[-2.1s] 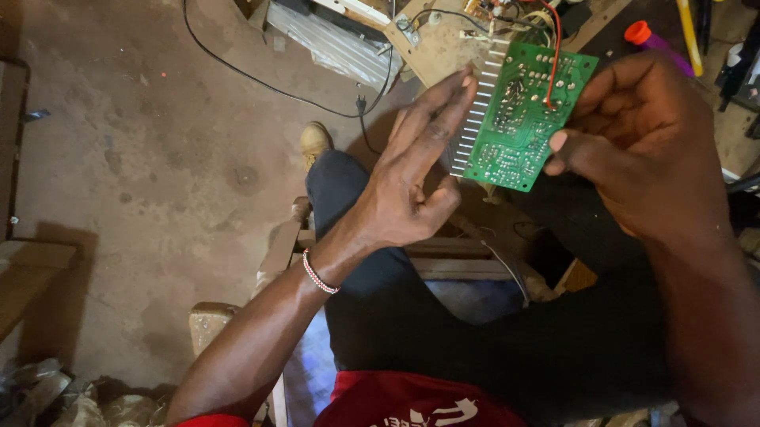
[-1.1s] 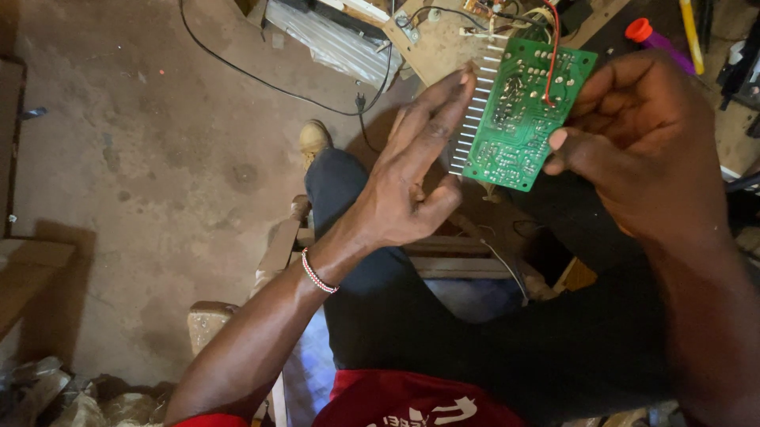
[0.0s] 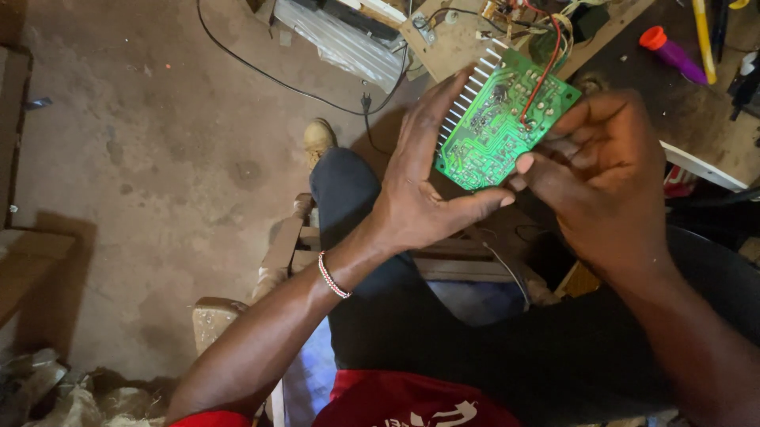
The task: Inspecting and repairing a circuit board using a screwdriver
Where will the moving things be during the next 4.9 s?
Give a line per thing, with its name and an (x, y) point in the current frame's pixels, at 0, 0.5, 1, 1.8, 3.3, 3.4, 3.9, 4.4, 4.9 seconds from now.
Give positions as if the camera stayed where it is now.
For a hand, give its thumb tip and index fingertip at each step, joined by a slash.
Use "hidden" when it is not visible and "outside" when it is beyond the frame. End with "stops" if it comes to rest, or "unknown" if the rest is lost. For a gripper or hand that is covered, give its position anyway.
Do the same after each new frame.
green circuit board with heat sink: (502, 121) (508, 120) (511, 118) (514, 120) (499, 117) (494, 113) (484, 108) (485, 114) (496, 111)
left hand: (509, 200)/(460, 80) (510, 206)/(466, 75) (509, 207)/(465, 79) (509, 216)/(466, 78) (499, 198)/(452, 75) (495, 194)/(448, 72) (492, 193)/(441, 71) (494, 197)/(443, 77) (498, 193)/(453, 73)

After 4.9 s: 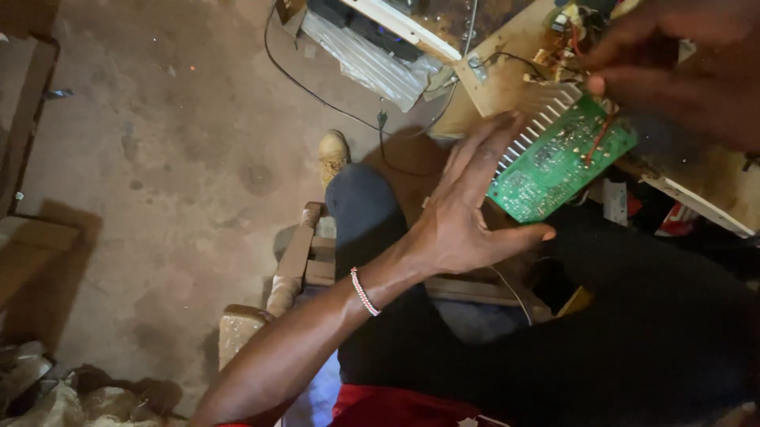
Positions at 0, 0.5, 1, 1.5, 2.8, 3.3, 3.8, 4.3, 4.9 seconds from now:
green circuit board with heat sink: (558, 157) (569, 157) (566, 154) (565, 156) (574, 149) (575, 154) (573, 154) (566, 149) (567, 153)
left hand: (550, 231)/(520, 119) (559, 225)/(537, 115) (555, 226)/(537, 117) (554, 226)/(536, 114) (583, 196)/(560, 86) (598, 203)/(557, 87) (592, 195)/(556, 88) (580, 192)/(557, 84) (590, 199)/(553, 86)
right hand: (588, 79)/(589, 62) (602, 107)/(595, 86) (599, 111)/(593, 89) (593, 115)/(591, 98) (601, 113)/(594, 106) (603, 116)/(598, 104) (594, 115)/(590, 105) stops

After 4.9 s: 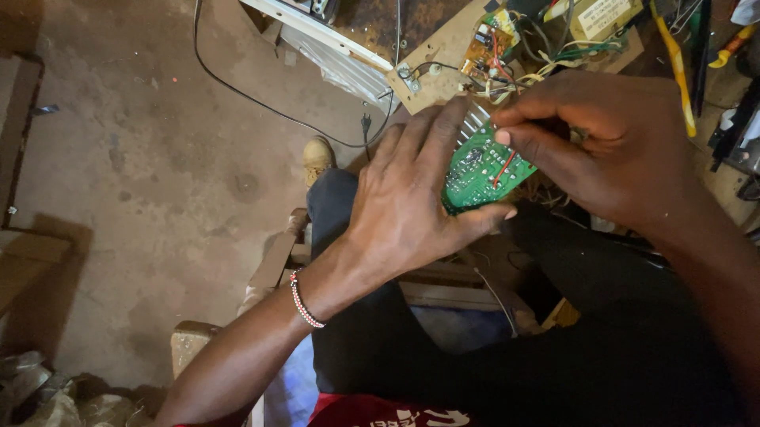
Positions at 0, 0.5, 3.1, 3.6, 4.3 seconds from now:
left hand: (510, 212)/(464, 98) (503, 210)/(463, 99) (490, 212)/(448, 109) (494, 211)/(451, 105) (499, 212)/(459, 106)

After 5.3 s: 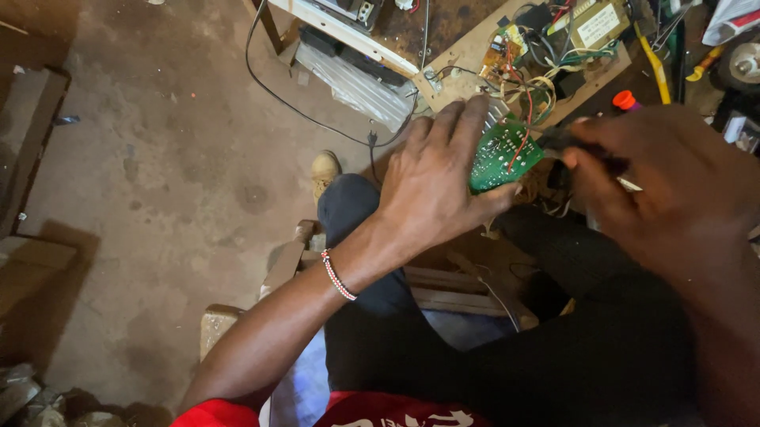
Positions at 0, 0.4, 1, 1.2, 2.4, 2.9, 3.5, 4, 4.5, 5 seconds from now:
black-handled screwdriver: (568, 142) (547, 143) (545, 143) (551, 144) (540, 143) (539, 140) stops
right hand: (575, 143)/(583, 125) (562, 158)/(562, 143) (557, 151)/(563, 140) (551, 144)/(570, 135) (529, 142)/(572, 155) (512, 141)/(581, 162) (516, 145)/(550, 130) (519, 146)/(547, 128) (513, 147)/(556, 134) (514, 146)/(546, 128)

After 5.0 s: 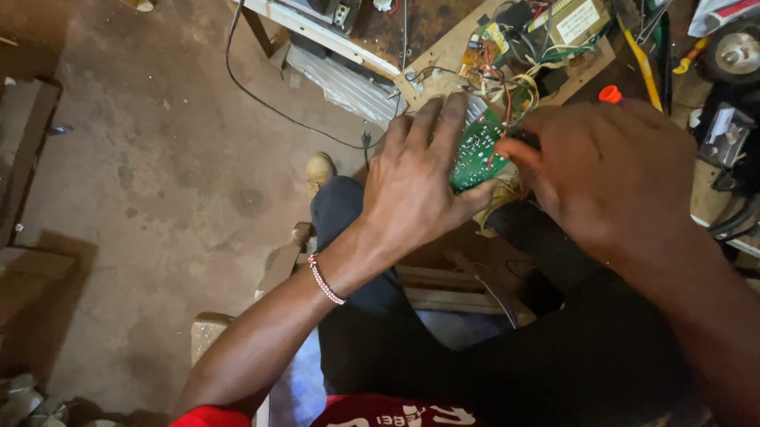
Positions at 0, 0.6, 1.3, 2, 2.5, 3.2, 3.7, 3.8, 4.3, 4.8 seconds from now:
green circuit board with heat sink: (477, 149) (484, 146) (482, 147) (482, 147) (507, 158) (535, 139) (533, 131) (532, 132) (516, 123) (513, 113)
black-handled screwdriver: (521, 138) (464, 68) (421, 15) (492, 124) (561, 228) (593, 213) (622, 193) (622, 194) (569, 226) (562, 202)
left hand: (492, 184)/(459, 95) (500, 191)/(464, 103) (496, 191)/(463, 105) (499, 189)/(459, 95) (535, 179)/(501, 106) (501, 160)/(486, 85) (500, 171)/(491, 92) (500, 172)/(487, 91) (498, 162)/(458, 103) (511, 168)/(447, 105)
right hand: (498, 147)/(531, 128) (448, 31)/(435, 39) (419, 29)/(411, 20) unknown

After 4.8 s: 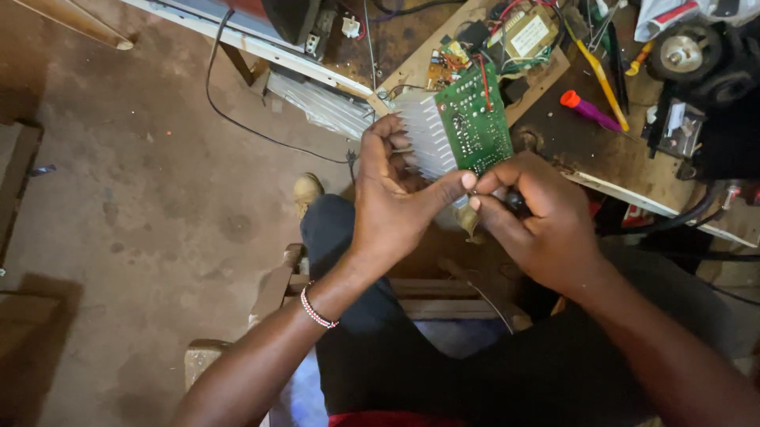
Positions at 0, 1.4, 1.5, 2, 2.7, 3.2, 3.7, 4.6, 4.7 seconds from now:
green circuit board with heat sink: (463, 127) (459, 131) (459, 131) (462, 135) (467, 139) (465, 139) (474, 145) (468, 143) (467, 141)
black-handled screwdriver: (517, 204) (508, 203) (505, 205) (510, 212) (507, 212) (540, 210) (573, 205) (532, 205) (531, 205)
left hand: (465, 177)/(405, 124) (468, 178)/(403, 118) (468, 178)/(405, 119) (462, 175)/(411, 120) (460, 196)/(418, 119) (468, 204)/(415, 114) (473, 207)/(417, 115) (472, 205)/(413, 110) (472, 205)/(410, 109)
right hand: (481, 201)/(485, 191) (481, 200)/(481, 193) (478, 199)/(482, 194) (484, 203)/(481, 197) (469, 212)/(477, 199) (518, 215)/(507, 190) (605, 218)/(584, 191) (538, 211)/(539, 192) (540, 211)/(538, 191)

